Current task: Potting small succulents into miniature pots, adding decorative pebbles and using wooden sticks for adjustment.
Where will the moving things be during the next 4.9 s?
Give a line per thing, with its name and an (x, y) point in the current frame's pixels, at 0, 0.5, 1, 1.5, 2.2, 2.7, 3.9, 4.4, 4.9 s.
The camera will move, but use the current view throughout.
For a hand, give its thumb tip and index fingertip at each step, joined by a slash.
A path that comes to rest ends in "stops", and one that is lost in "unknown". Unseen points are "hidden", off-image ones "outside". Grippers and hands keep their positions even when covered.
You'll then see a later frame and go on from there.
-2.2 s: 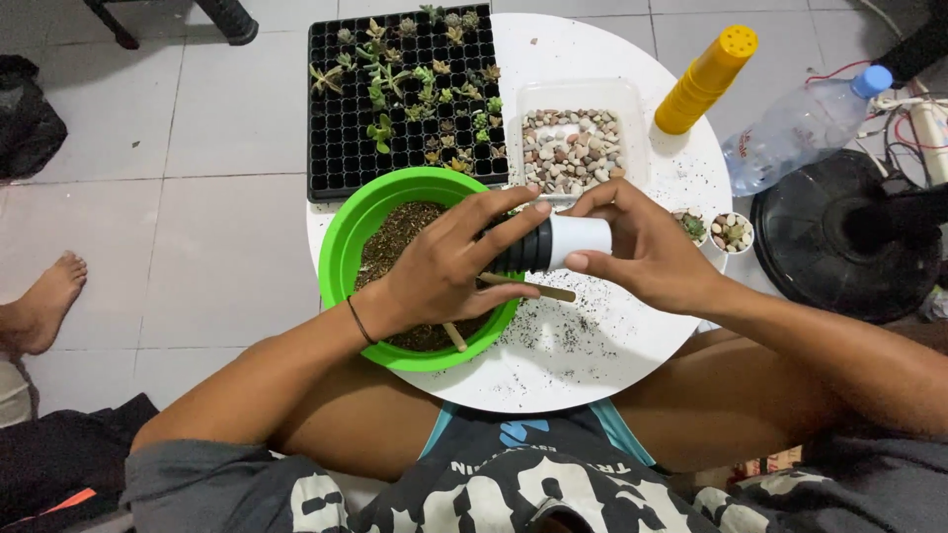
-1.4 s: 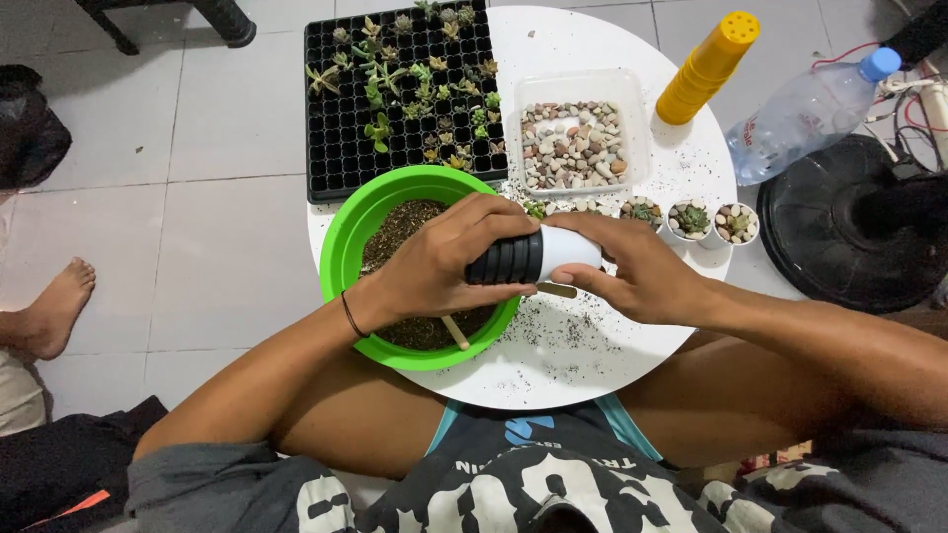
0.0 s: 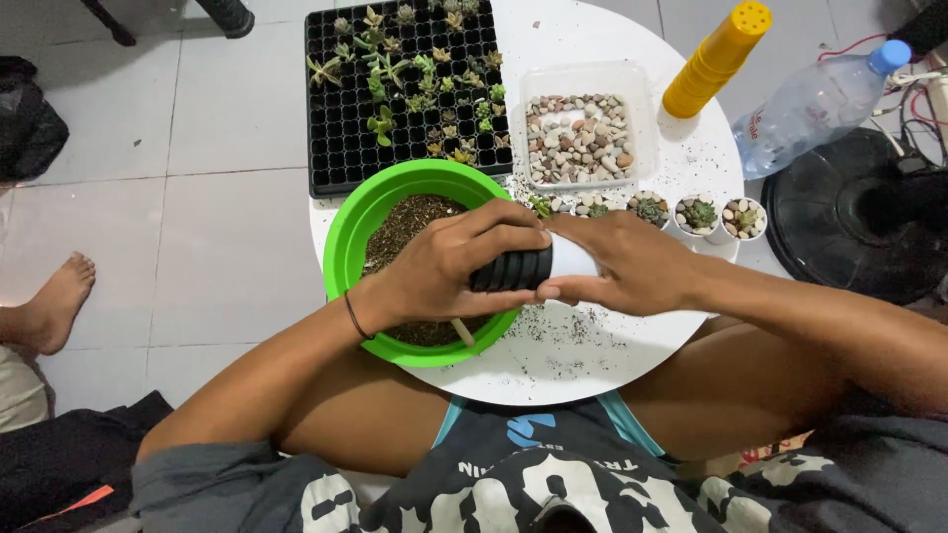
stack of black mini pots: (511, 265) (520, 287) (509, 270) (513, 268) (512, 275) (503, 256) (513, 260) (509, 241) (481, 207)
white mini pot: (573, 259) (570, 277) (569, 261) (574, 261) (576, 268) (569, 263) (563, 248) (591, 228) (622, 232)
left hand: (533, 300)/(553, 241) (541, 319)/(559, 246) (532, 305)/(540, 237) (536, 296)/(549, 233) (531, 306)/(550, 240) (527, 296)/(537, 203) (533, 284)/(536, 224) (512, 270)/(514, 210) (487, 244)/(481, 180)
right hand: (542, 284)/(533, 246) (538, 327)/(553, 284) (532, 297)/(530, 259) (548, 297)/(525, 232) (556, 304)/(531, 232) (546, 290)/(531, 217) (542, 282)/(526, 220) (561, 257)/(551, 196) (582, 248)/(589, 190)

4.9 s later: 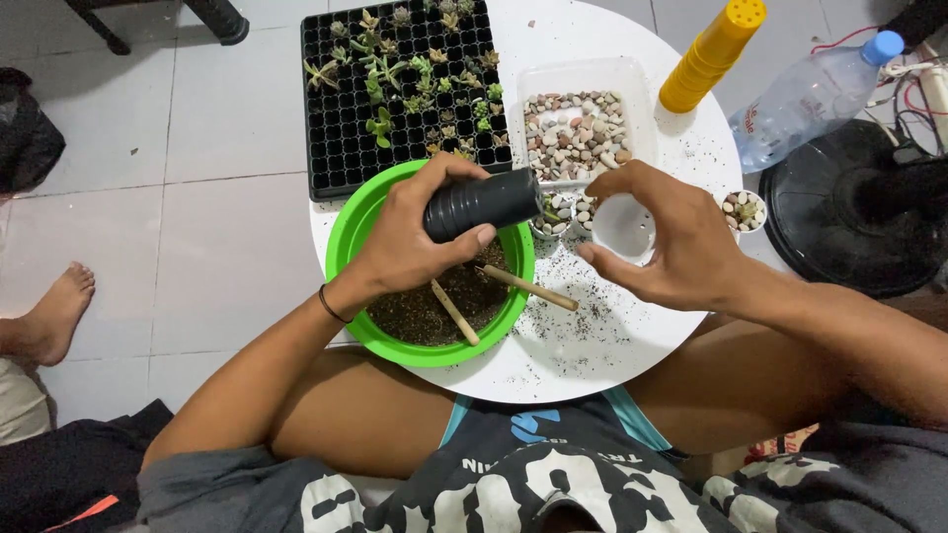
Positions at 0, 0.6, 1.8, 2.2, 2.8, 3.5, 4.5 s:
stack of black mini pots: (483, 204) (511, 228) (539, 235) (721, 75) (707, 126) (692, 141) (692, 141)
white mini pot: (624, 227) (591, 242) (587, 264) (765, 113) (747, 141) (802, 109) (444, 184)
left hand: (489, 242)/(482, 178) (520, 261)/(503, 177) (550, 287)/(527, 159) (471, 195)/(433, 106) (439, 182)/(404, 105) (434, 179)/(397, 101) (451, 221)/(432, 134)
right hand: (584, 243)/(589, 186) (558, 249)/(548, 201) (547, 276)/(542, 225) (703, 122)/(760, 67) (702, 151)/(724, 127) (740, 104)/(780, 86) (488, 218)/(498, 153)

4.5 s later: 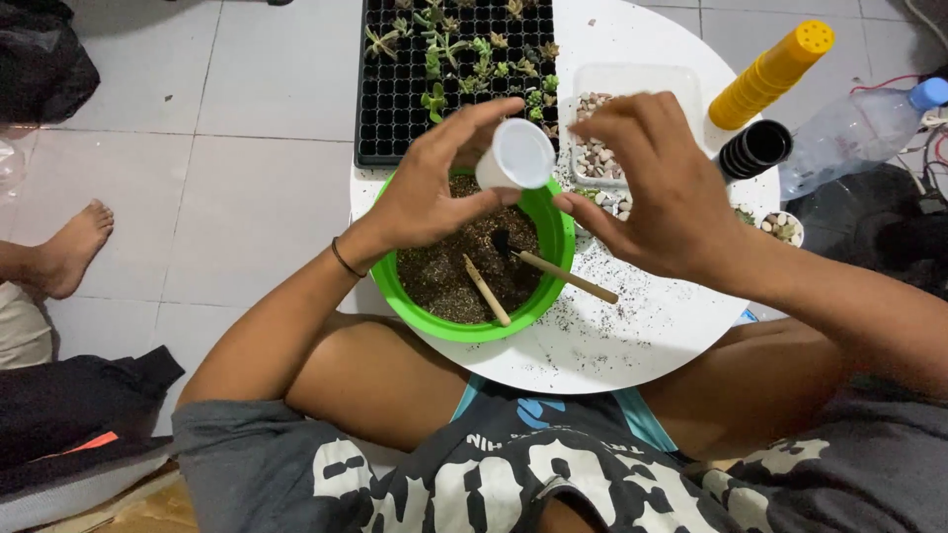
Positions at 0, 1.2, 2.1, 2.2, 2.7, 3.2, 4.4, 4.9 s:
white mini pot: (515, 157) (475, 148) (475, 149) (475, 150) (473, 147) (446, 134) (502, 203) (486, 186)
mini shovel with wooden handle: (552, 268) (556, 250) (543, 213) (543, 215) (543, 221) (553, 230) (582, 213) (604, 223)
left hand: (515, 195)/(514, 104) (481, 181)/(485, 118) (481, 182)/(485, 116) (480, 181)/(485, 116) (479, 180)/(483, 116) (457, 167)/(446, 96) (493, 229)/(519, 176) (472, 206)/(498, 162)
right hand: (555, 196)/(579, 131) (593, 259)/(592, 248) (567, 221)/(563, 206) (567, 221)/(564, 205) (561, 233)/(564, 219) (581, 246)/(583, 232) (627, 229)/(613, 218) (654, 225)/(669, 202)

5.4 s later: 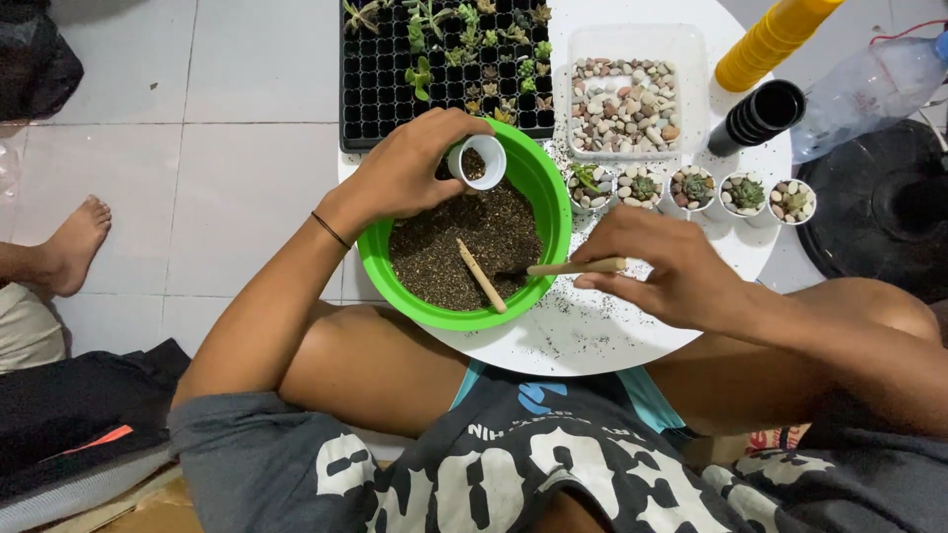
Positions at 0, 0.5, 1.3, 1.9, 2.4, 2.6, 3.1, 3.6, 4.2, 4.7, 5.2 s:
white mini pot: (478, 161) (477, 161) (477, 156) (475, 157) (475, 153) (476, 152) (466, 147) (453, 136) (455, 152) (487, 180) (508, 186)
mini shovel with wooden handle: (563, 269) (542, 259) (562, 251) (557, 212) (537, 222) (533, 216) (534, 218) (535, 225) (555, 203) (564, 202) (596, 195)
left hand: (462, 183)/(489, 134) (464, 186)/(487, 133) (463, 180)/(487, 127) (462, 182)/(485, 128) (464, 180)/(485, 124) (465, 180)/(486, 123) (456, 176)/(475, 114) (450, 160)/(457, 103) (443, 180)/(465, 122) (475, 207)/(502, 152) (495, 205)/(525, 159)
right hand: (577, 279)/(568, 264) (567, 282)/(551, 271) (570, 259)/(562, 249) (587, 226)/(576, 211) (573, 237)/(560, 224) (571, 232)/(555, 217) (571, 236)/(554, 219) (585, 249)/(573, 229) (625, 234)/(612, 201) (618, 219)/(609, 187) (623, 208)/(614, 192)

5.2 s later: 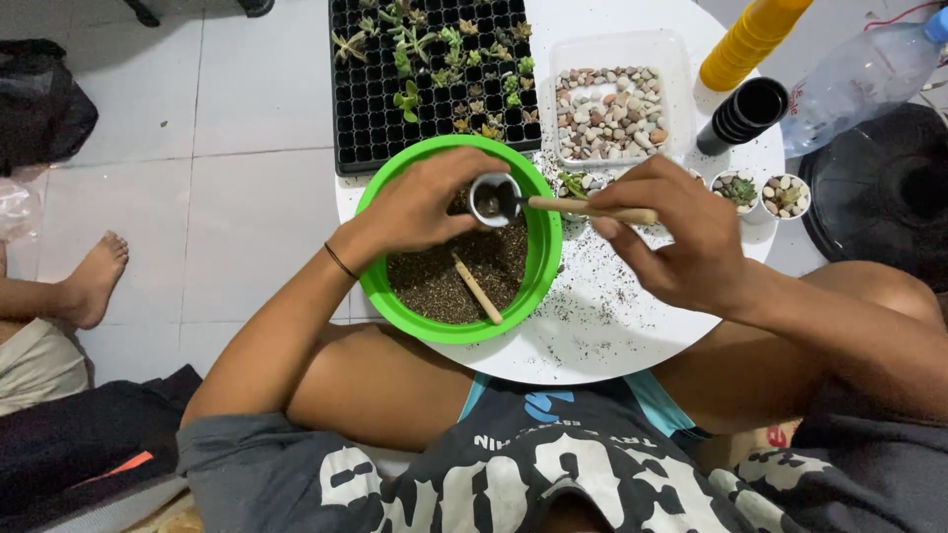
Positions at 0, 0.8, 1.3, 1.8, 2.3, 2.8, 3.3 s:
white mini pot: (493, 200) (457, 162) (460, 160) (449, 158) (430, 152) (457, 181) (480, 196)
mini shovel with wooden handle: (570, 206) (545, 224) (523, 224) (526, 230) (532, 243) (543, 225) (556, 219)
left hand: (483, 219)/(507, 172) (450, 191)/(466, 131) (451, 190)/(468, 132) (443, 187)/(459, 126) (422, 180)/(436, 119) (445, 208)/(466, 155) (470, 221)/(495, 169)
right hand: (597, 216)/(588, 201) (568, 239)/(569, 231) (553, 246)/(545, 239) (557, 253)/(547, 244) (578, 272)/(572, 263) (600, 260)/(593, 252) (594, 234)/(594, 216)

